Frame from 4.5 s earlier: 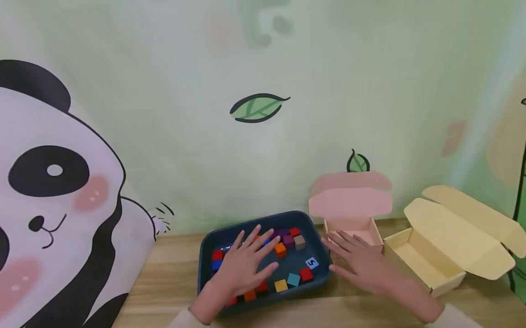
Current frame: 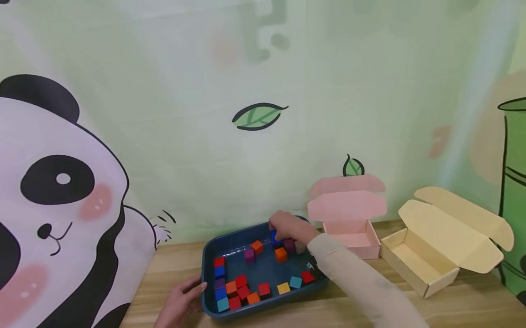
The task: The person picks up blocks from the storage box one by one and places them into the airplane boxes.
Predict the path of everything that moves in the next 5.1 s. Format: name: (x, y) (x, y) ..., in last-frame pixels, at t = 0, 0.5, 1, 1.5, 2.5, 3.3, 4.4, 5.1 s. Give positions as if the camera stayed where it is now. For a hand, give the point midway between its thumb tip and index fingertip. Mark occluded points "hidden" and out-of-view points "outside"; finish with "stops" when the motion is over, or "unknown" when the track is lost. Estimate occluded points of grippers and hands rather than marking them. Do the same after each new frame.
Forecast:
blue block: (276, 239) (307, 228) (327, 230) (347, 232) (346, 237) (334, 242) stops
magenta-purple block: (250, 255) (250, 255) (250, 255) (250, 255) (250, 255) (250, 255) (248, 252) (244, 245)
right hand: (271, 230) (299, 221) unknown

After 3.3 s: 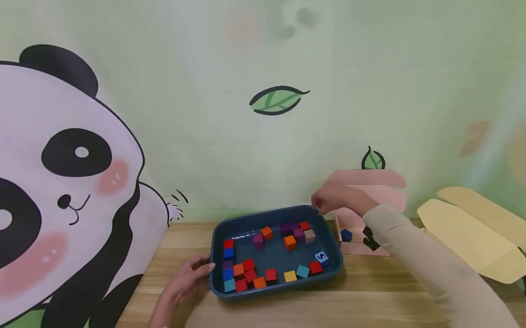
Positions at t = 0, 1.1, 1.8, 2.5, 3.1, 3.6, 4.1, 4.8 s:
magenta-purple block: (258, 241) (257, 239) (254, 232) (258, 223) (279, 218) (306, 213) (341, 208) (359, 223)
right hand: (309, 210) (253, 233) (251, 229) (254, 219) (274, 211) (297, 208) (328, 205) (345, 221)

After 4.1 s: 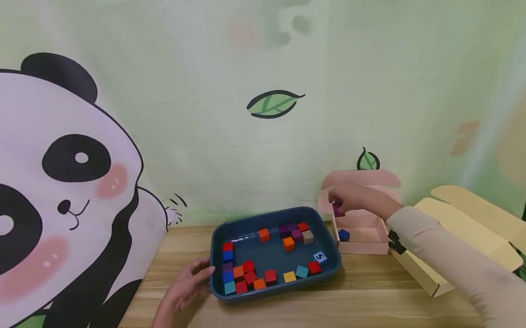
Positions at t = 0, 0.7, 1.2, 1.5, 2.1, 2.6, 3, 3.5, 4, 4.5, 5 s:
magenta-purple block: (338, 209) (356, 223) (346, 226) (342, 223) (341, 229) stops
orange block: (264, 234) (264, 234) (264, 234) (264, 234) (264, 234) (264, 234) (263, 235) (266, 236) (273, 228) (291, 220) (314, 213)
right hand: (325, 205) (342, 221) (333, 223) (329, 219) (311, 209) (264, 222) (262, 230) (263, 230) (269, 226) (285, 217) (306, 211)

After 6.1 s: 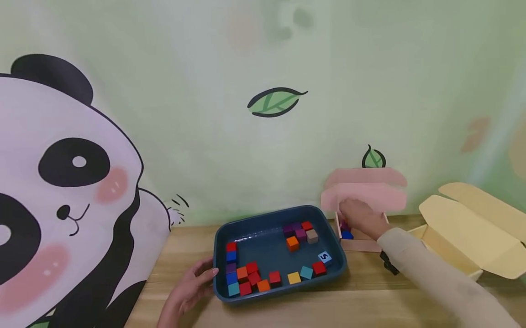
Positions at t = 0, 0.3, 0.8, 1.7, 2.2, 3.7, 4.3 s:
dark purple block: (288, 231) (288, 231) (288, 231) (288, 231) (288, 231) (320, 214) (352, 217)
right hand: (335, 216) (340, 215) (338, 222) (336, 225) (299, 215) (309, 211) (339, 212)

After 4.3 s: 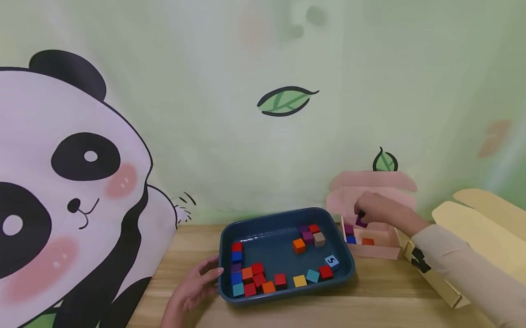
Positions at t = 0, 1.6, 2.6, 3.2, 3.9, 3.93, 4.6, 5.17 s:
dark purple block: (362, 220) (373, 242) stops
dark purple block: (303, 230) (303, 230) hidden hidden (323, 205) (326, 206) (356, 203) (371, 210)
right hand: (348, 215) (338, 218) (298, 227) (299, 223) (318, 204) (319, 203) (335, 194) (354, 207)

